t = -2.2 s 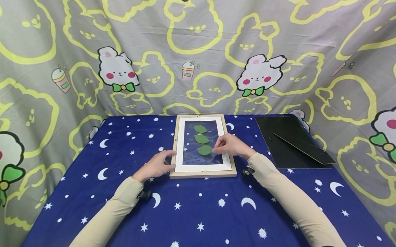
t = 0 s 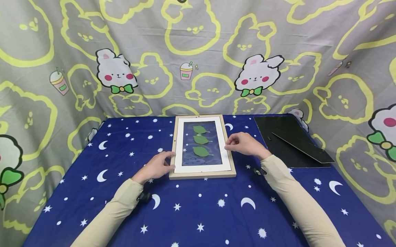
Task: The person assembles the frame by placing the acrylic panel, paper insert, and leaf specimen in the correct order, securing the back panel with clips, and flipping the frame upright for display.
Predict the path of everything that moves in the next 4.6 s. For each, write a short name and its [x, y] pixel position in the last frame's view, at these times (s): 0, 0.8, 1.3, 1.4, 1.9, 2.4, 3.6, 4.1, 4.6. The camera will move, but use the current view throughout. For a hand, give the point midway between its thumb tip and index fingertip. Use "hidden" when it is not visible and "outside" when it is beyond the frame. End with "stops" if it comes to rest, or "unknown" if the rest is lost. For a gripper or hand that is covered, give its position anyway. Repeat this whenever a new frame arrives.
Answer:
right hand: [228, 148] [267, 132] [299, 126] [303, 127] [315, 138] [312, 143] [314, 144] [315, 143] [316, 137]

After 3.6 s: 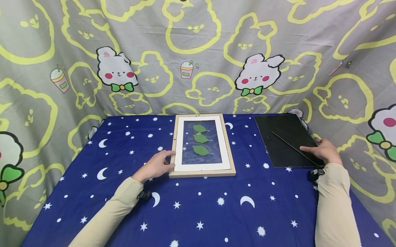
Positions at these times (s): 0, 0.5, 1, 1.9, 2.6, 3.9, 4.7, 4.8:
black back panel with stand: [288, 139] [287, 139] [288, 137] [284, 124] [268, 107] [213, 125] [206, 131] [205, 132]
left hand: [175, 159] [178, 160] [179, 158] [175, 150] [179, 137] [185, 140] [180, 145] [180, 146]
right hand: [314, 144] [314, 143] [315, 136] [313, 123] [295, 112] [241, 129] [231, 138] [231, 140]

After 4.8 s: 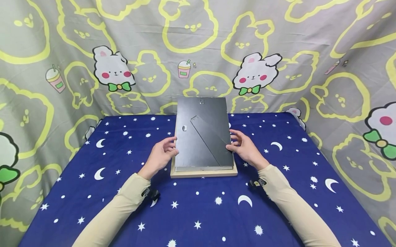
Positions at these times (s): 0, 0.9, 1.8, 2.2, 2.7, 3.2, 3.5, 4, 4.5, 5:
black back panel with stand: [203, 131] [202, 133] [202, 135] [202, 136] [202, 137] stops
left hand: [177, 145] [177, 148] [177, 150] [178, 151] [177, 152] [178, 153] stops
right hand: [228, 139] [228, 142] [228, 142] [228, 144] [228, 145] [227, 146] [227, 146] [226, 147] [225, 149] [225, 151]

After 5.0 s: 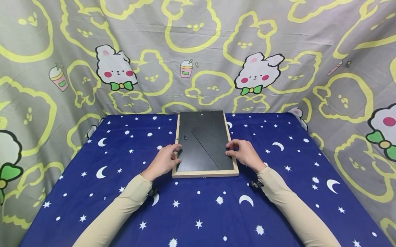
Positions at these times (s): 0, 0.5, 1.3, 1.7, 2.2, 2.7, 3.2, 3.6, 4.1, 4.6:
left hand: [181, 154] [181, 155] [181, 157] [182, 158] [183, 158] [185, 161] [188, 167] [189, 172] [189, 172] [192, 171]

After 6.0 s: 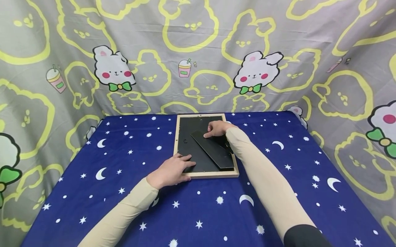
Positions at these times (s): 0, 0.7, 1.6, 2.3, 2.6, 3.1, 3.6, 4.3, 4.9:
right hand: [208, 135] [199, 123] [195, 123] [195, 124] [195, 124] [206, 115] [222, 119] [233, 136] [226, 137]

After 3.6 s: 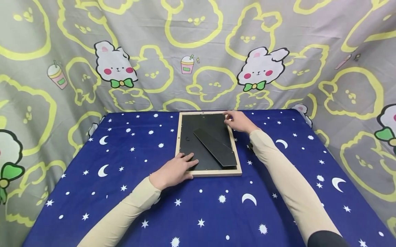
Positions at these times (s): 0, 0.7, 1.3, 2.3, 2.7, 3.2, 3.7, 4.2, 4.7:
left hand: [195, 170] [196, 171] [196, 171] [175, 138] [177, 133] [180, 138] stops
right hand: [224, 117] [236, 134] [229, 135] stops

